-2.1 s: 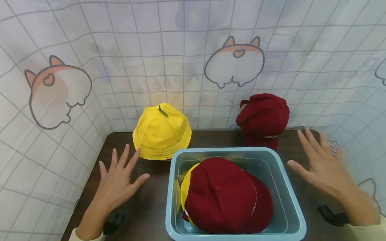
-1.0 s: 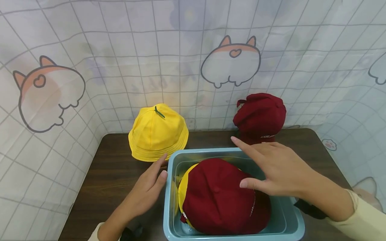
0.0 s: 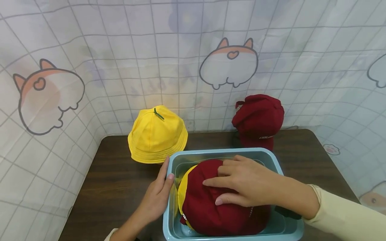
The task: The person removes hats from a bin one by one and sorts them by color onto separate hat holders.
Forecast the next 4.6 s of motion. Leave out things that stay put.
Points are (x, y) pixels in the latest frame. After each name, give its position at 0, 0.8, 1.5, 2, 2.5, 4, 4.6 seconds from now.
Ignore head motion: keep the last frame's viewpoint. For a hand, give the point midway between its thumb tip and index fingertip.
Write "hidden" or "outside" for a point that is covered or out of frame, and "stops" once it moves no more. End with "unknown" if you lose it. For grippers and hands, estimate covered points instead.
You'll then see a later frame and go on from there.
dark red baseball cap: (221, 198) (224, 197) (228, 194) (234, 182) (241, 175) (282, 108) (278, 82)
right hand: (209, 191) (219, 185) (231, 175) (241, 160) (250, 152) (307, 67) (307, 39)

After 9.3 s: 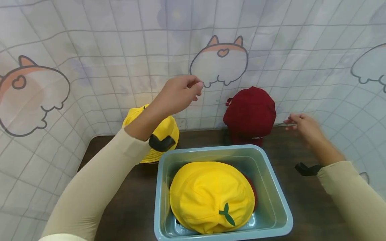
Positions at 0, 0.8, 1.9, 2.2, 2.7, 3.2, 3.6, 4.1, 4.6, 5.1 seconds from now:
left hand: (202, 89) (227, 96) (225, 104) (227, 106) (225, 100) (212, 83) (173, 122) (158, 161) (163, 168) (166, 171)
right hand: (282, 116) (260, 140) (265, 136) (264, 138) (268, 135) (273, 114) (247, 140) (217, 189) (213, 213) (212, 210)

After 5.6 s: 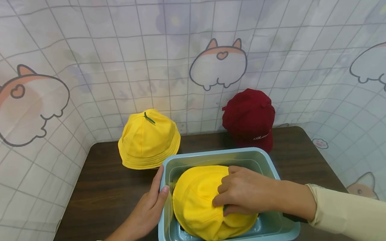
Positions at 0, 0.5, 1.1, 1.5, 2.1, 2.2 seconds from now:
yellow bucket hat with green sprout: (213, 202) (215, 201) (217, 198) (219, 195) (206, 164) (204, 155)
right hand: (217, 209) (219, 199) (223, 181) (228, 168) (223, 130) (220, 121)

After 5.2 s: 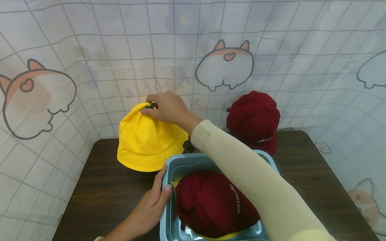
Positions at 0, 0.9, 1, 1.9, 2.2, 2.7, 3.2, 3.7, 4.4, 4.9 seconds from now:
left hand: (171, 173) (112, 134) (110, 130) (128, 135) (128, 135) (130, 135) (133, 136) (117, 120) (164, 162) (175, 175)
right hand: (146, 110) (182, 98) (188, 104) (185, 131) (185, 137) (187, 142) (186, 142) (191, 120) (191, 173) (196, 202)

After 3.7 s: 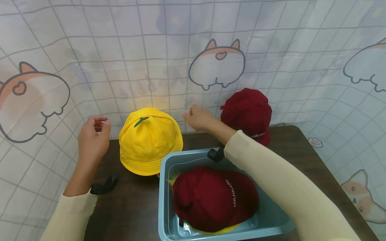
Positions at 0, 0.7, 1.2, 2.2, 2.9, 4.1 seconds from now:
dark red baseball cap: (214, 199) (214, 199) (212, 200) (215, 195) (232, 150) (254, 95)
left hand: (112, 121) (160, 160) (171, 172) stops
right hand: (186, 119) (186, 170) (192, 198) (214, 180) (243, 127) (262, 63)

